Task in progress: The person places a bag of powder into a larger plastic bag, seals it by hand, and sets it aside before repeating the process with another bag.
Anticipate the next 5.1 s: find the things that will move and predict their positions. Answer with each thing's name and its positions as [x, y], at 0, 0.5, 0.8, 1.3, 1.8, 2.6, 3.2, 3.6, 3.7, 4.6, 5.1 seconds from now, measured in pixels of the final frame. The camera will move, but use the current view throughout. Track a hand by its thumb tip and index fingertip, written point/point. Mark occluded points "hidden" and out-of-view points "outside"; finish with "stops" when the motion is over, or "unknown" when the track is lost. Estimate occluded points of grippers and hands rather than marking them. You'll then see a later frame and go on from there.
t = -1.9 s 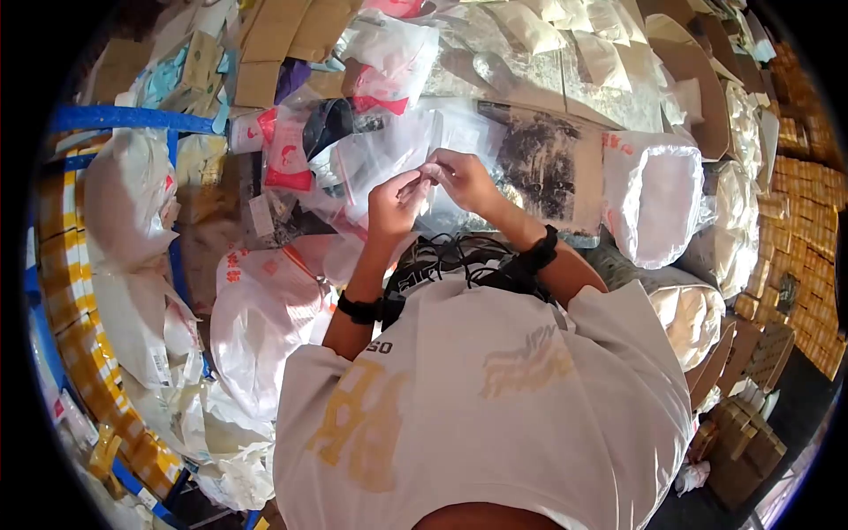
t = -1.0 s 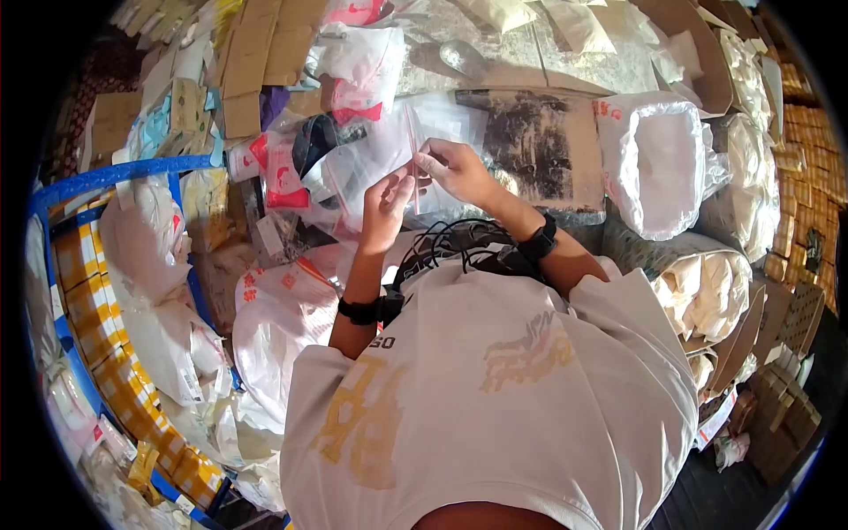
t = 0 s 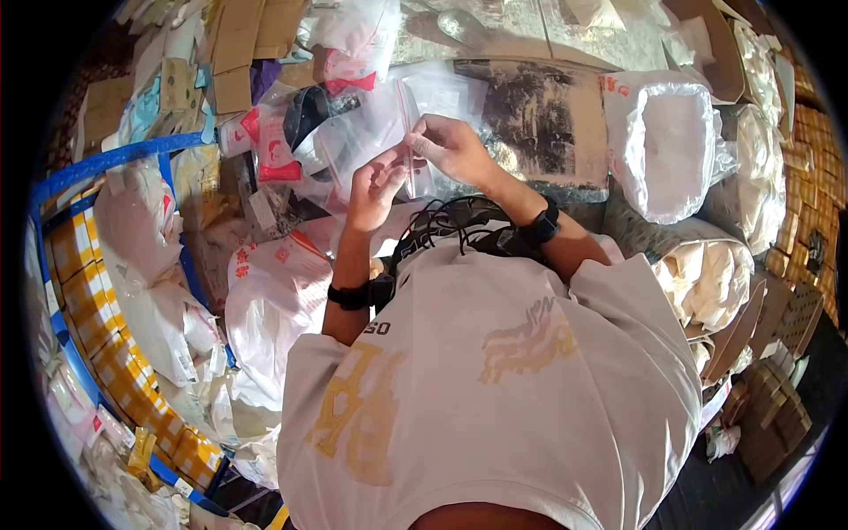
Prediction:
clear zip bag with red seal line: [367, 132] [367, 131] [367, 127] [365, 133] [356, 130] [353, 150] [364, 146] [344, 148] [347, 147] [385, 119] [384, 120]
small bag of cream powder: [595, 13] [595, 13] [595, 13] [595, 13] [595, 13] [595, 13] [595, 13] [595, 13] [595, 13] outside outside
left hand: [406, 167]/[411, 142] [405, 163]/[412, 144] [407, 160]/[412, 141] [407, 160]/[409, 142] [404, 158]/[406, 151] [405, 158]/[400, 168] [341, 160]/[339, 169] [357, 175]/[344, 182] [358, 173]/[345, 175] [358, 167]/[359, 161] [377, 172]/[376, 166]
right hand: [409, 141]/[414, 147] [409, 147]/[421, 150] [411, 145]/[420, 147] [412, 149]/[415, 145] [409, 157]/[416, 152] [408, 152]/[416, 157] [409, 180]/[419, 182] [386, 174]/[397, 175] [387, 178]/[398, 177] outside outside

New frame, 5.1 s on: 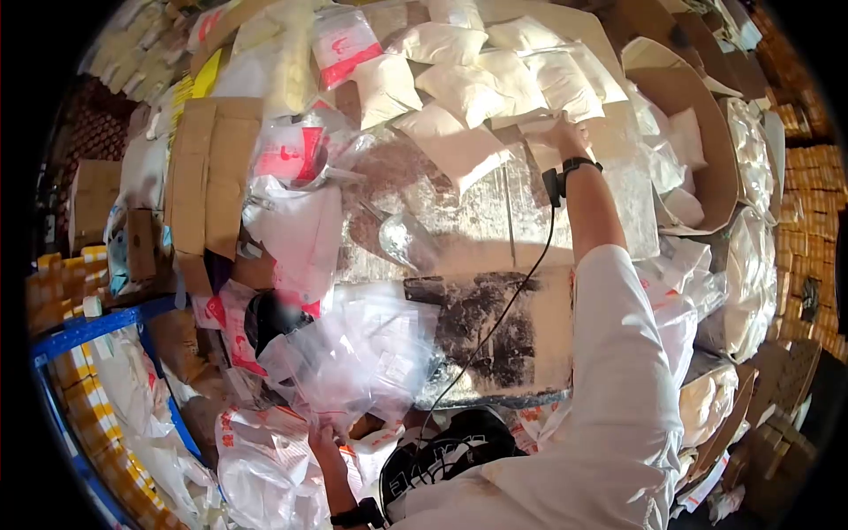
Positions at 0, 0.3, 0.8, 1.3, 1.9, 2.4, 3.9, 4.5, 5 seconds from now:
clear zip bag with red seal line: [331, 364] [339, 358] [339, 371] [321, 385] [305, 373] [324, 358] [349, 372] [342, 390] [357, 388]
small bag of cream powder: [551, 143] [559, 156] [572, 175] [492, 334] [323, 446] [332, 430] [335, 434] [330, 438] [352, 438]
left hand: [329, 426]/[327, 418] [345, 418]/[343, 409] [330, 416]/[339, 415] [301, 383]/[306, 370] [293, 384]/[292, 357] [306, 386]/[322, 368] [327, 393]/[344, 384] [327, 401]/[344, 393] [339, 399]/[349, 397]
right hand: [528, 137]/[563, 111] [525, 142]/[547, 121] [562, 143]/[558, 129] [570, 245]/[543, 218] [324, 371]/[316, 375] [331, 364]/[342, 343] [349, 376]/[357, 375] [358, 395]/[349, 391] [361, 389]/[359, 391]

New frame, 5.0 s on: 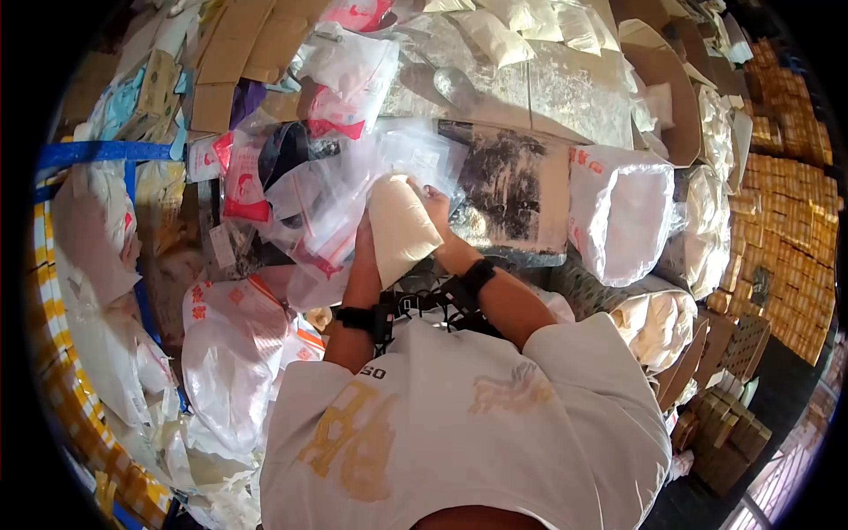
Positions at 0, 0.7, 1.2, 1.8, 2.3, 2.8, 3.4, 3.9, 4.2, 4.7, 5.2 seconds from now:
clear zip bag with red seal line: [404, 185] [394, 196] [387, 201] [394, 214] [404, 227] [399, 220] [407, 215] [401, 218] [399, 220] [400, 215] [407, 205]
small bag of cream powder: [400, 227] [406, 239] [397, 231] [396, 217] [420, 204] [402, 189] [417, 180] [389, 194] [397, 209] [403, 200] [409, 196]
left hand: [377, 202]/[391, 198] [375, 201]/[371, 210] [370, 208]/[374, 215] [383, 189]/[395, 189] [395, 206]/[402, 207] [390, 189]/[380, 193] [407, 202]/[396, 193] [371, 195]/[375, 188] [380, 213]/[382, 203] [378, 207]/[374, 205] [387, 195]/[388, 193]
right hand: [411, 183]/[405, 190] [404, 205]/[387, 210] [412, 201]/[397, 202] [414, 196]/[405, 192] [419, 200]/[418, 193] [413, 206]/[402, 190] [422, 198]/[421, 174] [419, 186]/[407, 179] [417, 192]/[409, 189] [417, 194]/[418, 186] [435, 192]/[422, 192]

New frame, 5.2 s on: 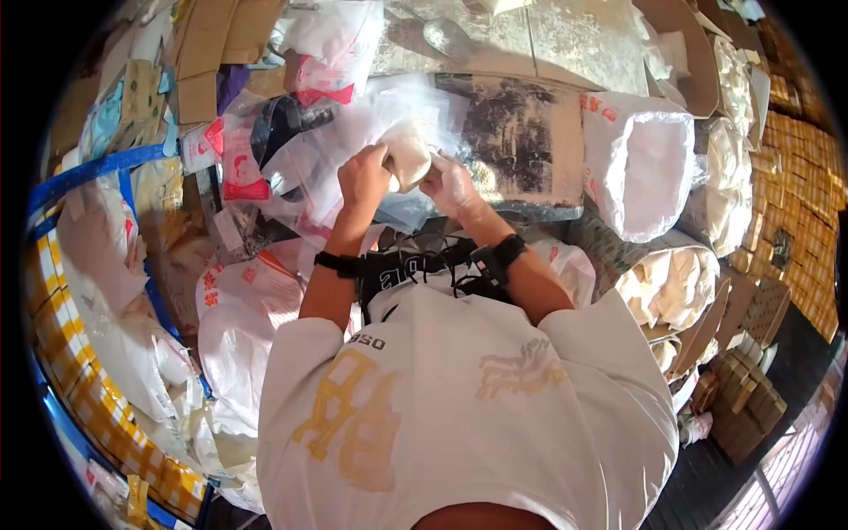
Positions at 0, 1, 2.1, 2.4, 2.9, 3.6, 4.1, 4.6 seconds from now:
small bag of cream powder: [405, 156] [413, 174] [411, 180] [405, 177] [408, 179] [407, 179] [400, 170] [400, 166]
left hand: [381, 158]/[382, 156] [399, 170]/[400, 161] [402, 188]/[389, 193] [383, 193]/[375, 191] [388, 193]/[382, 181] [393, 204]/[390, 198] [374, 175]/[379, 183] [360, 160]/[362, 169]
right hand: [432, 150]/[419, 151] [415, 172]/[414, 170] [428, 165]/[431, 161] [441, 159]/[442, 154] [441, 162]/[448, 152] [449, 170]/[431, 168] [426, 153]/[427, 148] [419, 132]/[421, 132]

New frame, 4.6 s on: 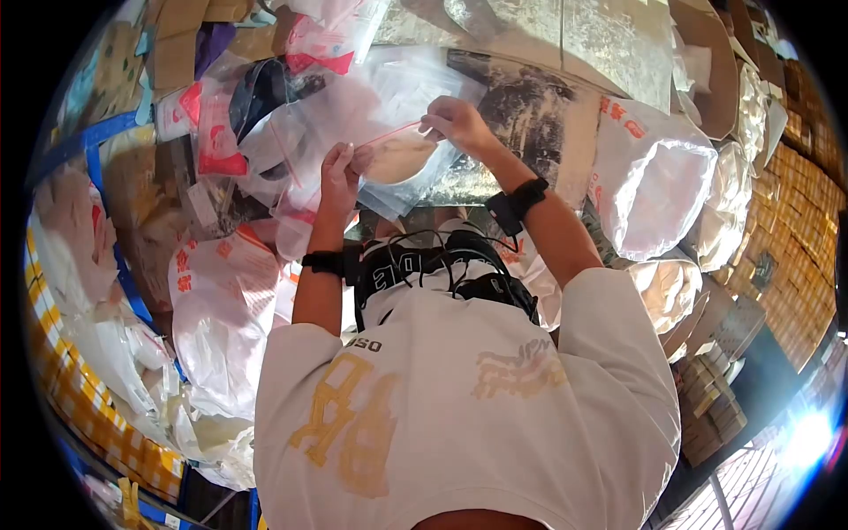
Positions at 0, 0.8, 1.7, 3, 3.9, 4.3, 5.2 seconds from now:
left hand: [353, 145]/[355, 156] [388, 132]/[383, 129] [402, 123]/[398, 125] [402, 125]/[385, 138] [401, 114]/[380, 131] [409, 117]/[400, 126] [400, 121]/[394, 127]
right hand: [425, 120]/[427, 119] [418, 107]/[416, 113] [417, 120]/[412, 123] [414, 112]/[405, 123] [413, 107]/[404, 116] [418, 111]/[411, 118] [416, 110]/[412, 117]

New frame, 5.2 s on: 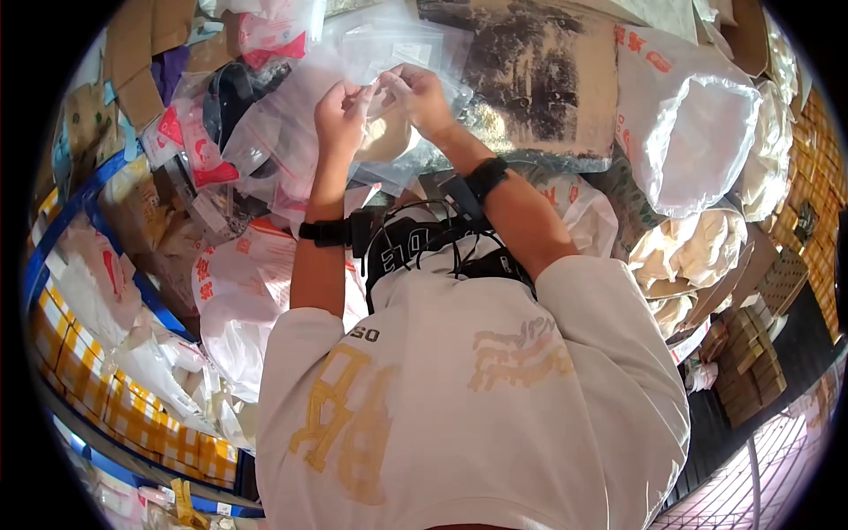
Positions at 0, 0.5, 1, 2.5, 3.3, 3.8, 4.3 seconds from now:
left hand: [369, 92]/[364, 100] [364, 93]/[359, 98] [361, 89]/[355, 96] [359, 115]/[355, 111] [363, 100]/[358, 106] [360, 97]/[352, 108] [356, 104]/[341, 116]
right hand: [382, 77]/[380, 85] [377, 78]/[375, 84] [370, 82]/[368, 84] [376, 84]/[369, 95] [374, 91]/[370, 91] stops

